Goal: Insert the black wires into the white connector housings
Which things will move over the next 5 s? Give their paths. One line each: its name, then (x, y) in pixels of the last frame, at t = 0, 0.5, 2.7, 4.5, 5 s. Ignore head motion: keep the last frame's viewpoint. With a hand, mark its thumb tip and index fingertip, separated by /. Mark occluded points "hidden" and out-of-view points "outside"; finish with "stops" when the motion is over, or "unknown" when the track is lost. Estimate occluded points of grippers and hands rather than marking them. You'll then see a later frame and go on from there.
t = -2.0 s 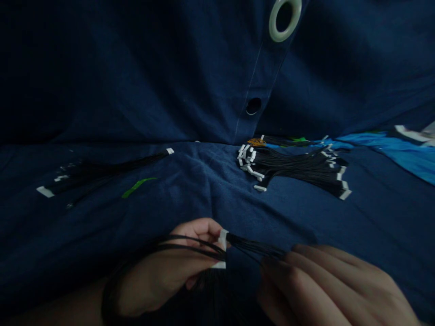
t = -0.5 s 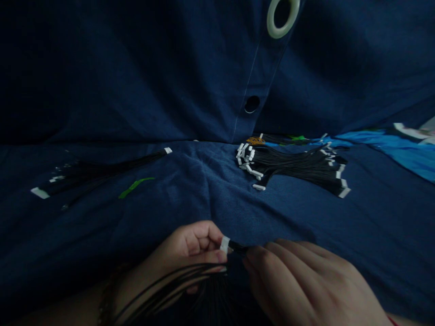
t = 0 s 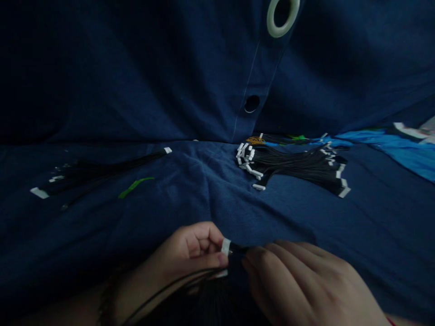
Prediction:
black wire harness with white connectors: (224, 260) (225, 261) (228, 269) (214, 274) (229, 308)
left hand: (236, 254)/(224, 255) (237, 260)/(225, 261) (241, 275)/(227, 274) (224, 267)/(216, 264) (246, 301)/(227, 299)
right hand: (260, 268)/(254, 286) (265, 275)/(247, 283) (261, 282)/(249, 297) unknown

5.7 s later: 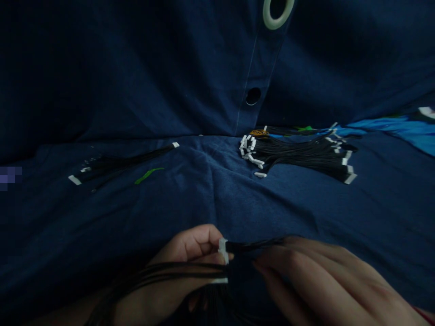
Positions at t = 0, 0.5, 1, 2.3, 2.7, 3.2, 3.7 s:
black wire harness with white connectors: (224, 261) (226, 263) (220, 249) (220, 255) (220, 268) (221, 274) (222, 273)
left hand: (237, 251)/(226, 263) (237, 254)/(229, 262) (226, 249)/(220, 246) (228, 249)/(220, 248) (232, 261)/(220, 266) (233, 275)/(219, 270) (233, 273)/(221, 271)
right hand: (282, 272)/(264, 275) (283, 287)/(255, 273) (235, 305)/(230, 321) (312, 236)/(304, 275) (284, 294)/outside (284, 287)/outside (279, 289)/outside

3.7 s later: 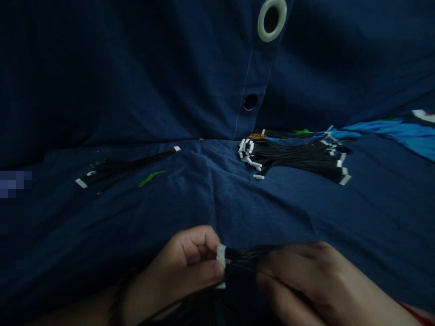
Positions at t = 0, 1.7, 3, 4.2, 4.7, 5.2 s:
black wire harness with white connectors: (222, 266) (214, 239) (216, 242) (212, 238) stops
left hand: (231, 265)/(220, 265) (221, 233)/(213, 236) (226, 235)/(215, 235) (218, 229)/(209, 228) (218, 230)/(209, 229) (217, 230)/(212, 229)
right hand: (273, 279)/(272, 313) (230, 301)/(217, 301) (230, 290)/(225, 304) unknown

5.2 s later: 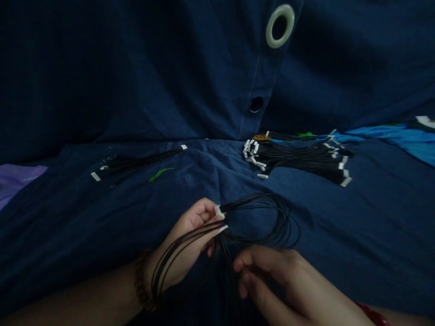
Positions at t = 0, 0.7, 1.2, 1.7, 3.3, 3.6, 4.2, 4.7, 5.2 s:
black wire harness with white connectors: (223, 227) (223, 226) (219, 222) (226, 232) (235, 246) (235, 245) (236, 247) (237, 250) (237, 246)
left hand: (226, 220)/(221, 220) (227, 218)/(223, 221) (224, 217)/(222, 219) (233, 226)/(229, 230) (248, 242)/(235, 253) (246, 241)/(235, 251) (249, 242)/(235, 251) (247, 245)/(236, 252) (242, 240)/(234, 251)
right hand: (254, 277)/(235, 286) (231, 256)/(230, 273) (302, 205)/(281, 206) unknown

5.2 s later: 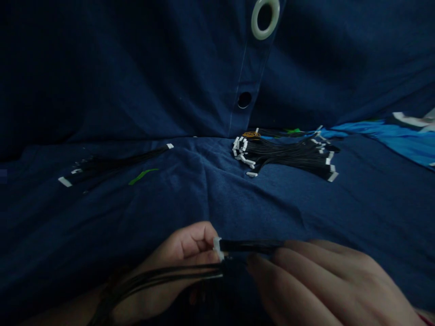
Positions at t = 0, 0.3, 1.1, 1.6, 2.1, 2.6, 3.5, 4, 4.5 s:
black wire harness with white connectors: (220, 259) (221, 262) (222, 263) (211, 244) (202, 229) (203, 228) (202, 228) (203, 232) (205, 231)
left hand: (226, 251)/(218, 261) (231, 257)/(219, 266) (234, 260)/(223, 267) (219, 230)/(209, 237) (208, 222)/(203, 223) (209, 222)/(202, 224) (207, 222)/(201, 221) (211, 225)/(203, 226) (210, 223)/(205, 225)
right hand: (276, 277)/(264, 277) (265, 267)/(252, 276) (256, 276)/(254, 299) (287, 263)/(277, 240) (278, 283)/(253, 238) (274, 272)/(245, 220) (264, 319)/(229, 259) (283, 226)/(256, 213) (246, 290)/(232, 304)

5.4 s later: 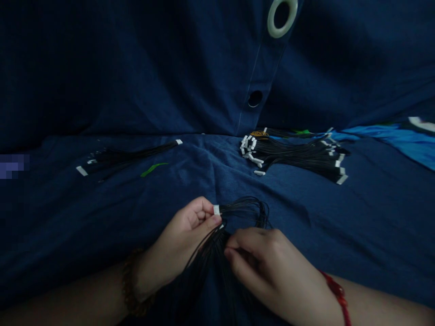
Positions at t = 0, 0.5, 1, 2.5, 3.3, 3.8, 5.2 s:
black wire harness with white connectors: (220, 226) (216, 225) (217, 226) (218, 234) (217, 227) (208, 214) (209, 216)
left hand: (223, 216)/(219, 223) (221, 216)/(217, 221) (224, 224)/(219, 223) (222, 231)/(215, 237) (224, 218)/(216, 225) (215, 209)/(210, 209) (216, 212)/(209, 215)

